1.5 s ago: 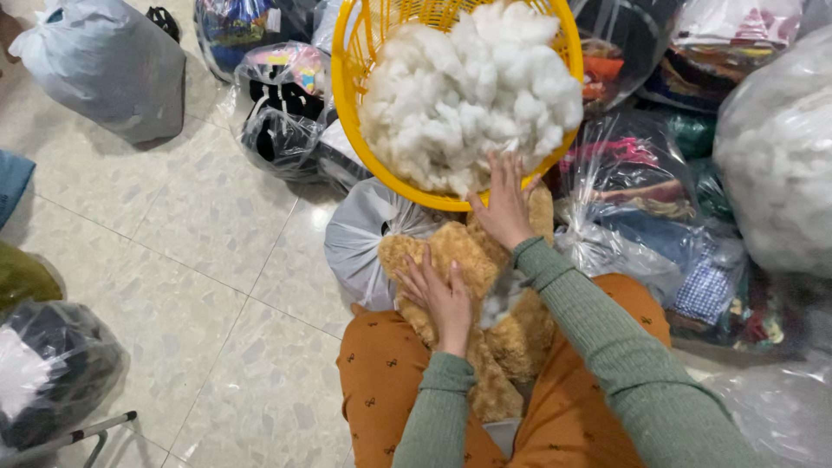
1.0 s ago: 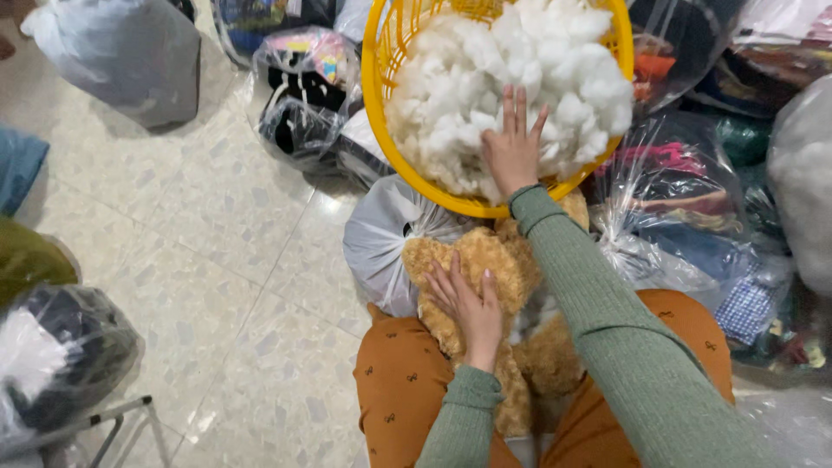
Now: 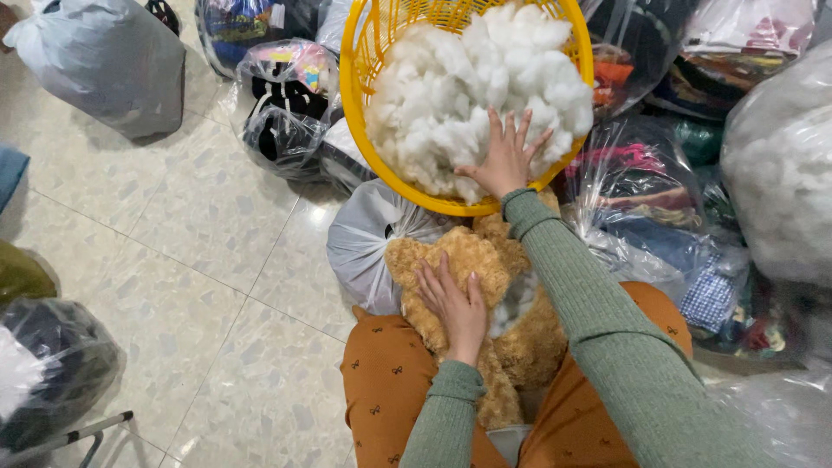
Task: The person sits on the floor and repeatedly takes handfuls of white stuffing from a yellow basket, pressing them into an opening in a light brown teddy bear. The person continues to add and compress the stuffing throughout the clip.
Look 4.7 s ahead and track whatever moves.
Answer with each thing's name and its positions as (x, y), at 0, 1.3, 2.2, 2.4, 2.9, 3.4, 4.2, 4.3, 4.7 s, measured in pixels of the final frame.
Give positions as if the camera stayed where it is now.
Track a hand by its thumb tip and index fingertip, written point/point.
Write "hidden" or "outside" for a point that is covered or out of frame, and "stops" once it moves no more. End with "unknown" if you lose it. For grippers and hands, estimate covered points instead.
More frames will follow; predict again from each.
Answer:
small tuft of white stuffing: (471, 151) (520, 278) (516, 310) (507, 310) (514, 303) (506, 287) hidden hidden hidden
left hand: (473, 273)/(442, 253) (520, 310)/(490, 263) (529, 327)/(485, 266) (498, 307)/(497, 258) (485, 311)/(480, 254) (479, 284)/(465, 239) (468, 273)/(451, 237) (467, 276)/(451, 241) (504, 301)/(476, 253)
right hand: (456, 174)/(494, 108) (537, 313)/(514, 300) (526, 301)/(525, 292) (508, 281)/(503, 245) (526, 314)/(499, 249) (519, 294)/(510, 248) (514, 300)/(498, 246) (514, 300)/(496, 239) (515, 248)/(507, 233)

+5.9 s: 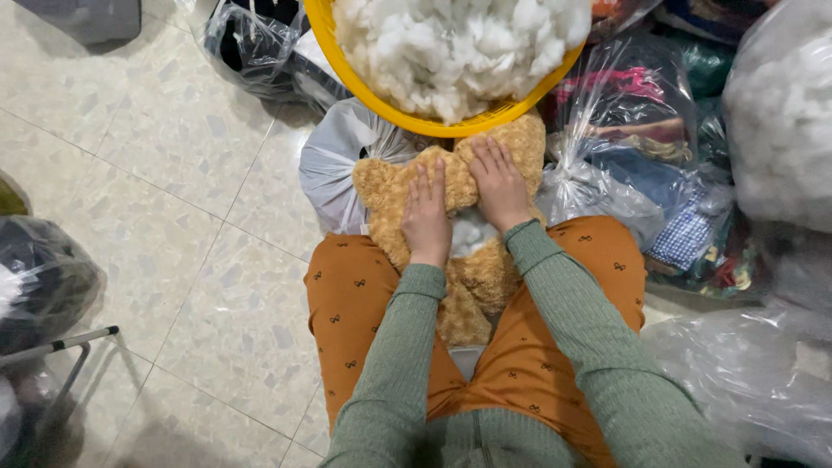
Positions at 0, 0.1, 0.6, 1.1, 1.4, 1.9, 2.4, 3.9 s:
left hand: (434, 206)/(439, 159) (419, 206)/(432, 160) (478, 216)/(454, 159) (436, 202)/(450, 148) (464, 231)/(403, 168) (422, 229)/(414, 175) (435, 228)/(433, 172) (441, 180)/(424, 153)
right hand: (478, 170)/(471, 159) (481, 195)/(475, 159) (497, 172)/(489, 155) (489, 192)/(490, 153) (471, 220)/(444, 164) (470, 215)/(448, 163) (479, 237)/(497, 173) (468, 213)/(492, 160)

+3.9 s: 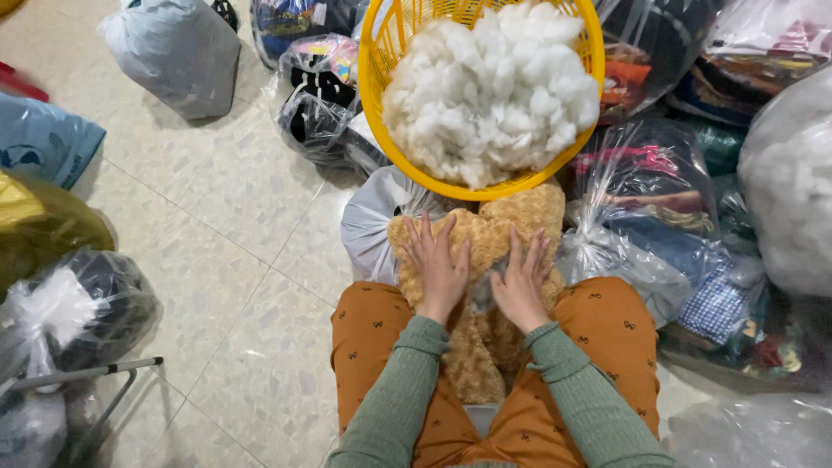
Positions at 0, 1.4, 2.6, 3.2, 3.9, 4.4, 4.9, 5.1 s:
light brown teddy bear: (478, 273) (487, 282) (486, 284) (496, 291) stops
wisp of white stuffing: hidden (432, 155) (457, 191) (512, 288) (512, 290) hidden hidden hidden
left hand: (468, 241)/(454, 217) (426, 158)/(427, 154) (462, 200)/(464, 193) (495, 294)/(515, 281) (491, 300)/(500, 266) (508, 298)/(488, 261) (494, 313)/(491, 265) (509, 308)/(493, 264)
right hand: (494, 273)/(517, 226) (490, 231)/(500, 209) (506, 220)/(520, 189) (528, 285)/(546, 245) (508, 311)/(550, 236) (516, 306)/(550, 240) (536, 297)/(550, 231) (517, 305)/(556, 235)

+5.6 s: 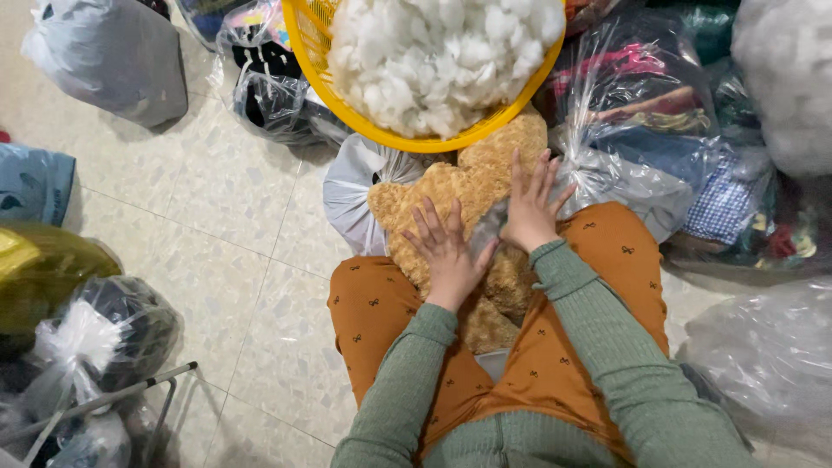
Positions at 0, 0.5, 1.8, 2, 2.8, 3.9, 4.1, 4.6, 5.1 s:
clump of white stuffing: hidden (366, 88) (368, 90) (380, 90) (506, 244) (500, 237) (501, 236) (504, 232) (506, 231)
left hand: (496, 242)/(452, 201) (445, 173)/(411, 150) (360, 102)/(358, 99) (369, 109)/(366, 102) (477, 245)/(487, 238) (483, 260)/(478, 206) (493, 263)/(481, 205) (502, 261)/(513, 220) (506, 259)/(504, 216)
right hand: (503, 235)/(522, 154) (490, 225)/(517, 140) (488, 213)/(508, 124) (483, 198)/(521, 129) (525, 194)/(523, 171) (522, 223)/(559, 154) (521, 229)/(550, 158) (514, 222)/(555, 160) (513, 218)/(568, 157)

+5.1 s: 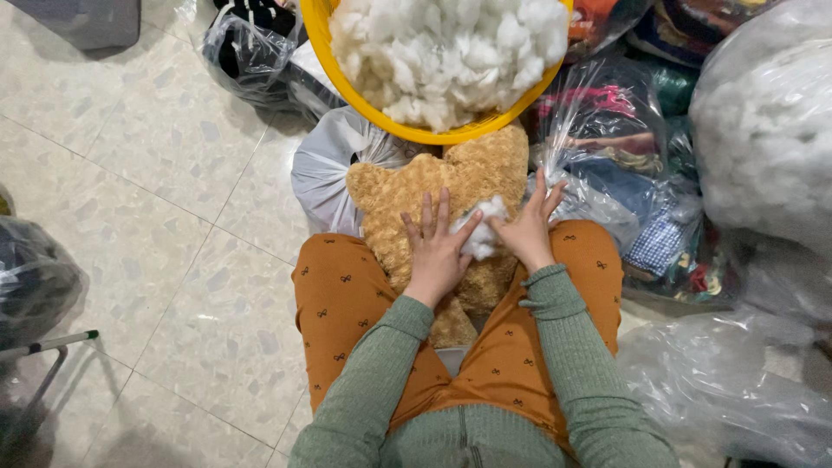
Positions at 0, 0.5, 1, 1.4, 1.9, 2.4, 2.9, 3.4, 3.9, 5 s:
left hand: (476, 255)/(481, 213) (466, 249)/(478, 207) (468, 254)/(469, 241) (472, 258)/(476, 240) (468, 242)/(420, 187) (471, 248)/(429, 186) (460, 246)/(420, 186) (459, 246)/(421, 187) (461, 246)/(425, 188) (463, 244)/(428, 188)
right hand: (487, 217)/(545, 167) (487, 233)/(537, 172) (486, 224)/(534, 161) (486, 212)/(539, 160) (475, 222)/(532, 164) (482, 224)/(533, 156) (502, 214)/(541, 156) (488, 230)/(531, 155) (512, 202)/(537, 146) (509, 200)/(535, 147)

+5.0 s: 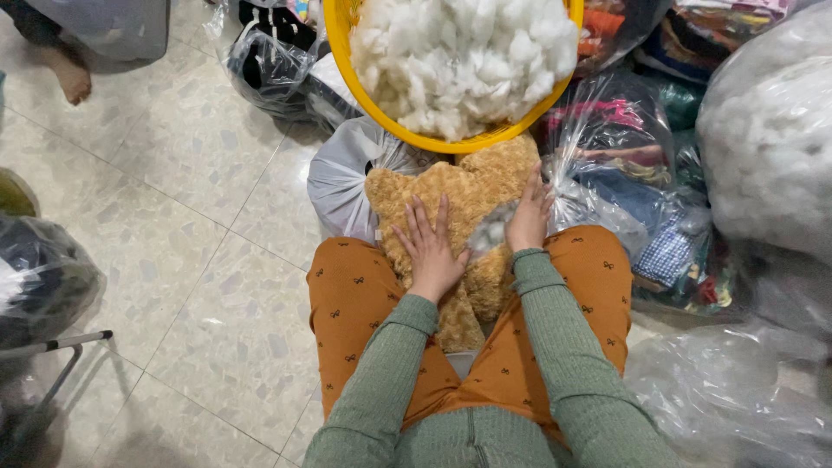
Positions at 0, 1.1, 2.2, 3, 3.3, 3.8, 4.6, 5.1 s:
right hand: (517, 212)/(544, 162) (517, 218)/(532, 180) (506, 225)/(528, 171) (522, 204)/(530, 171) (513, 216)/(529, 170) (511, 190)/(507, 169) (496, 243)/(522, 188) (519, 228)/(529, 176)

